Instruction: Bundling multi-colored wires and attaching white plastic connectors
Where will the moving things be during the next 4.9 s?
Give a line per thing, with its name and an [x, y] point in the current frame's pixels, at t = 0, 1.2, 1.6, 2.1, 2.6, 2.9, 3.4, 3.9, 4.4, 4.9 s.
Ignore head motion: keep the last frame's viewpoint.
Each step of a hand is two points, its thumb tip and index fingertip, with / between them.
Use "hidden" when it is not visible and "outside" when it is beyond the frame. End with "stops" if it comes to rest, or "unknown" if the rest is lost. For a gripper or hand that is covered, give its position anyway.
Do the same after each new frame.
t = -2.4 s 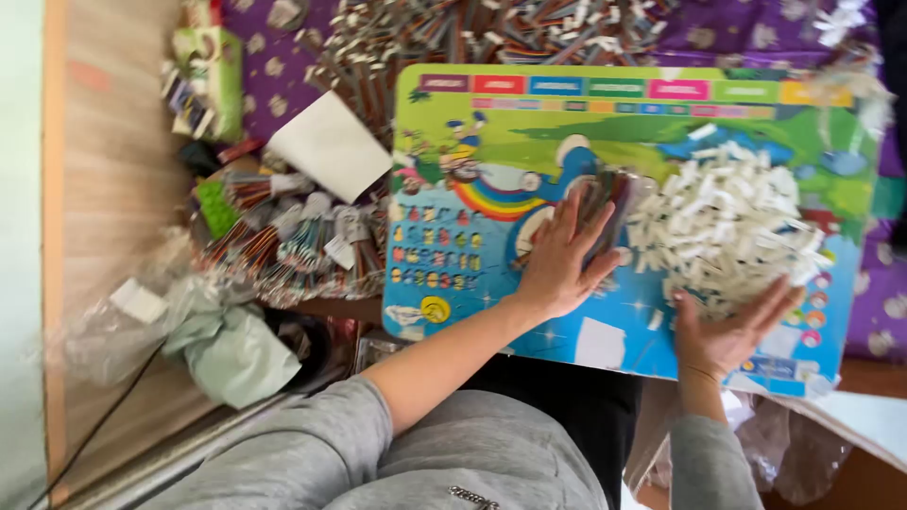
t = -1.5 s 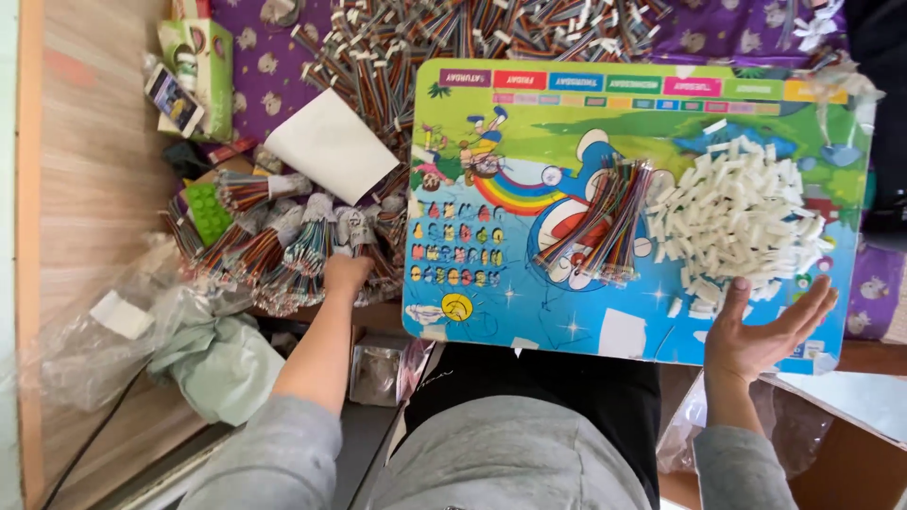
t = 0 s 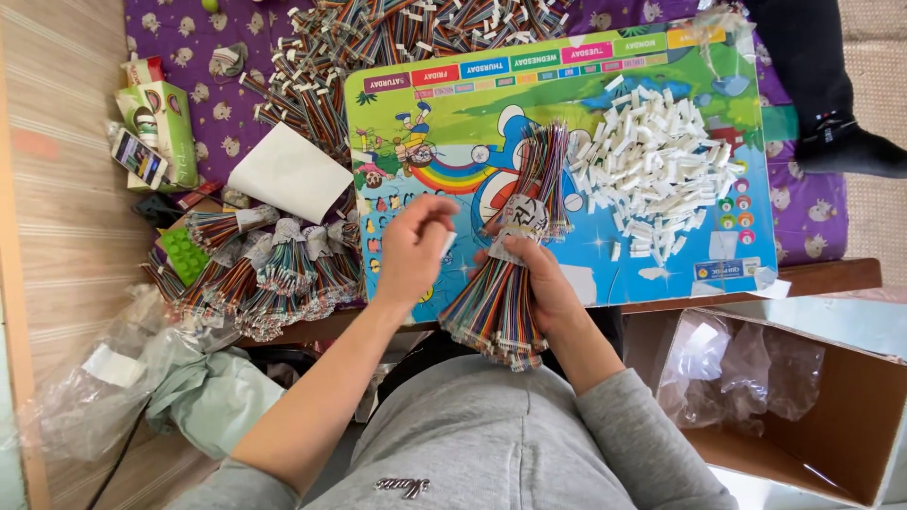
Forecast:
multi-colored wire bundle: [503, 290] [512, 306] [500, 304] [484, 320] [516, 302] [528, 312] [506, 290] [520, 179] [531, 179] [531, 179]
printed paper wrapper: [520, 227] [489, 250] [461, 252] [443, 274] [503, 254] [516, 246] [399, 158] [394, 234] [396, 386] hidden
left hand: [443, 224]/[463, 212] [468, 257]/[471, 259] [447, 213]/[447, 224] [447, 211]/[444, 216] [499, 302]/[495, 236] [492, 261]/[499, 252] [359, 156]/[363, 153] [363, 209]/[364, 217] [438, 349]/[412, 347] [290, 262]/[286, 271]
right hand: [502, 243]/[485, 234] [461, 277]/[471, 257] [452, 283]/[456, 274] [433, 309]/[433, 296] [547, 229]/[485, 254] [534, 261]/[485, 273] [467, 302]/[477, 256] [489, 187]/[550, 130] [566, 223]/[602, 188] [585, 243]/[591, 225]

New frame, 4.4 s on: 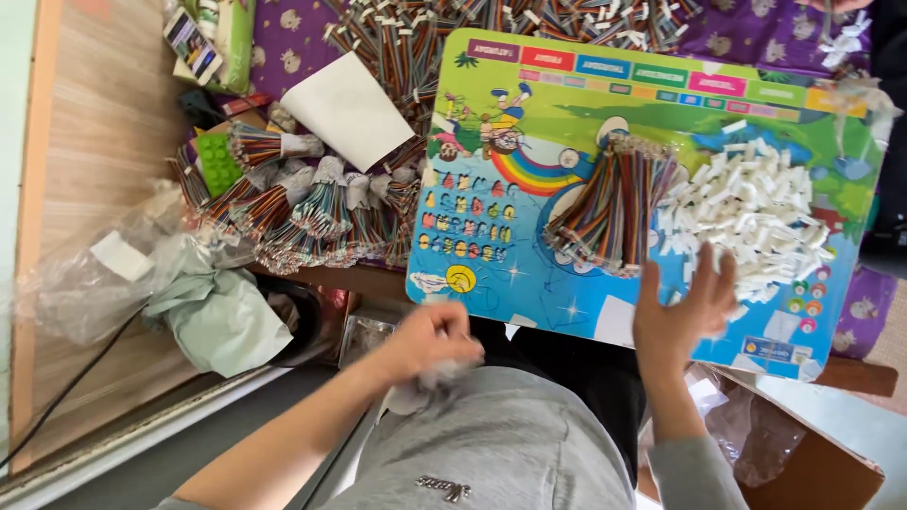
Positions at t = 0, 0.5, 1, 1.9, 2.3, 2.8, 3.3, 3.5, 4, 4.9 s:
teal multi-colored wire bundle: [323, 201] [319, 193] [343, 184] [584, 338] [605, 343] [641, 386] [657, 379] [644, 366] [602, 336] [534, 184]
printed paper wrapper: [429, 380] hidden hidden hidden [522, 327] [478, 268] [534, 243] [485, 253] [513, 314] [473, 297]
grey-white paper wrapper: [330, 171] [326, 167] [386, 124] [605, 266] [601, 268] [627, 324] [598, 210] [563, 199] [523, 258] [425, 281]
left hand: [481, 354]/[456, 344] [331, 206]/[323, 213] [335, 240]/[320, 225] [592, 262]/[582, 263] [578, 277]/[586, 287] [555, 202]/[555, 203] [594, 167]/[604, 165] [551, 197]/[538, 196] [509, 205]/[552, 156] [480, 228]/[503, 208]
right hand: [649, 264]/[703, 242] [663, 292]/[675, 275] [556, 237]/[562, 205] [572, 298]/[583, 279] [595, 313]/[583, 280] [621, 374]/[614, 312] [665, 399]/[582, 332] [626, 386]/[576, 316] [602, 337]/[554, 280] [518, 170]/[609, 136]

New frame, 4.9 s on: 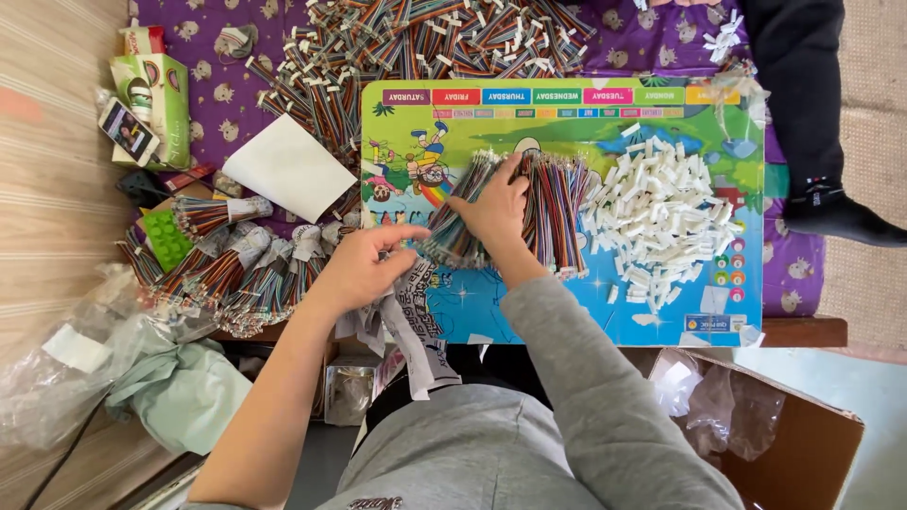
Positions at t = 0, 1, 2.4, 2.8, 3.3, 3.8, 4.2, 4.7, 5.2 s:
printed paper wrapper: [415, 326] [432, 201] [435, 270] [484, 308] [488, 350] [528, 419] [526, 457] [458, 434] [404, 424]
left hand: [410, 260]/[429, 238] [490, 144]/[489, 147] [389, 192]/[404, 208] [486, 331]/[485, 313] [449, 319]/[464, 313] [310, 263]/[306, 253] [311, 306]/[304, 306] [209, 237]/[205, 202] [211, 238]/[199, 221]
right hand: [446, 200]/[521, 157] [454, 198]/[520, 160] [480, 211]/[432, 208] [491, 246]/[470, 273] [497, 278]/[478, 308] [515, 353]/[513, 382] [489, 419]/[488, 393] [445, 398]/[451, 382] [379, 387]/[381, 370]

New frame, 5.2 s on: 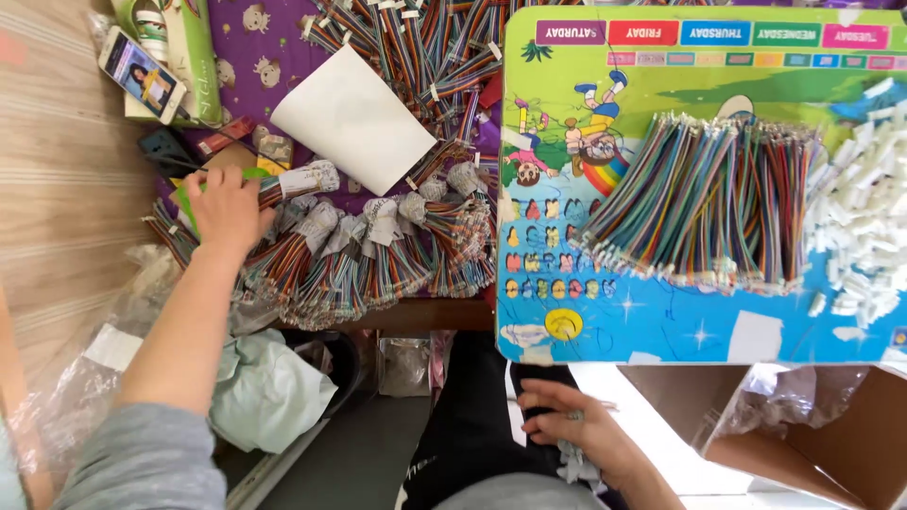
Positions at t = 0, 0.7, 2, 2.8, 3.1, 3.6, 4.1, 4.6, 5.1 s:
red-orange multi-colored wire bundle: [276, 188] [631, 423] [758, 466] outside outside [691, 405] [608, 342] [580, 164] [605, 169]
grey-white paper wrapper: [309, 180] [657, 349] [797, 434] [841, 424] [717, 346] [632, 476] [669, 479] [556, 258] hidden
left hand: [273, 209]/[255, 188] [633, 410]/[621, 397] outside/[868, 429] [878, 428]/[850, 425] [686, 348]/[665, 355] [754, 442]/[704, 403] [725, 415]/[674, 363] [697, 200]/[613, 175] [712, 176]/[600, 156]
right hand: [539, 415]/[524, 385] [643, 396]/[617, 348] outside/[763, 414] outside outside [800, 486]/[725, 387] [718, 443]/[698, 412] [822, 260]/[770, 240] [848, 274]/[815, 272]

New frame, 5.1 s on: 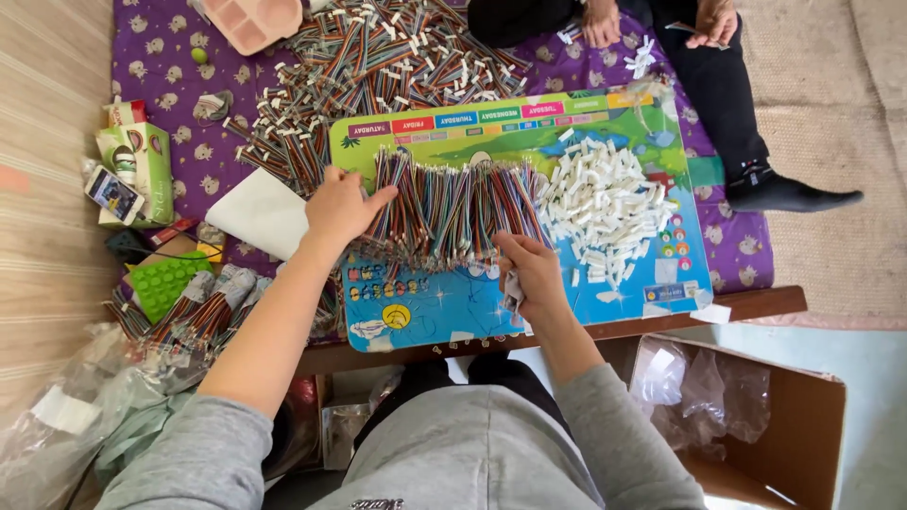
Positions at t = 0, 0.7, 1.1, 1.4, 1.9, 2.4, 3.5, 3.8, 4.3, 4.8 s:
grey-white paper wrapper: hidden hidden hidden [546, 337] [554, 339] [562, 341] [373, 351] [346, 352] [321, 392] [293, 483]
left hand: [400, 185]/[360, 190] [499, 305]/[505, 285] [535, 322]/[548, 301] [563, 322]/[561, 327] [610, 311]/[622, 286] [585, 298]/[585, 258] [303, 280]/[296, 292] [351, 329]/[344, 343] [320, 367]/[316, 385] [274, 463]/[286, 482]
right hand: [502, 233]/[499, 239] [483, 272]/[465, 271] [564, 284]/[500, 268] [622, 306]/[548, 273] [627, 291]/[556, 269] [586, 277]/[562, 316] [541, 314]/[572, 304] [522, 317]/[549, 306] [482, 334]/[499, 321] [461, 357]/[470, 333]

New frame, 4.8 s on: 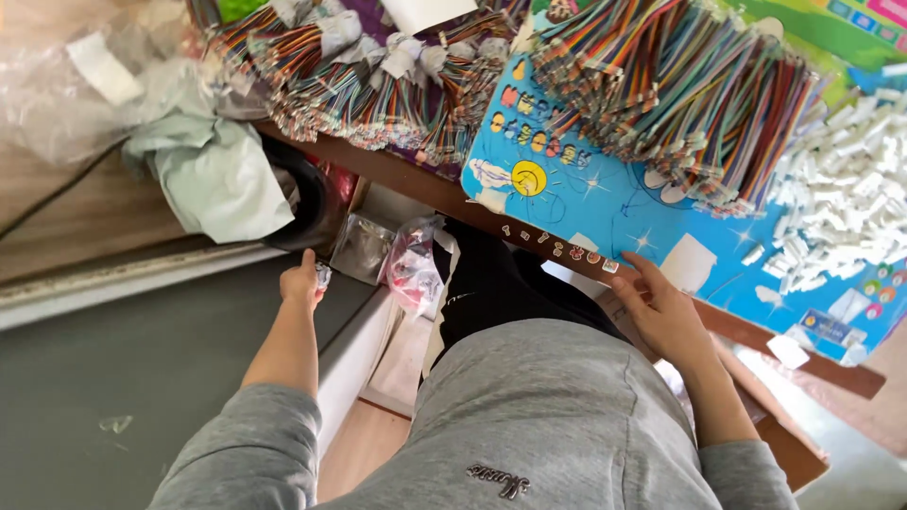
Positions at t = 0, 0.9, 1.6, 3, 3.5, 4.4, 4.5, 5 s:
handful of white plastic connectors: hidden hidden hidden [842, 241] [844, 241] [860, 276] [882, 264] [871, 238]
small strip of colored wires: hidden hidden hidden hidden hidden [904, 129] [889, 122] [876, 88]
left hand: [312, 250]/[315, 272] [469, 273]/[474, 248] [640, 240]/[659, 212] [718, 101]/[670, 40] [819, 175]/[811, 164] outside/[886, 163] [875, 166]/[855, 165] [814, 152]/[799, 143]
right hand: [608, 280]/[619, 255] [594, 310]/[579, 292] [620, 259]/[620, 264] [796, 234]/[824, 231] [801, 239]/[824, 236] outside/[900, 246] outside [906, 187]/[875, 182]

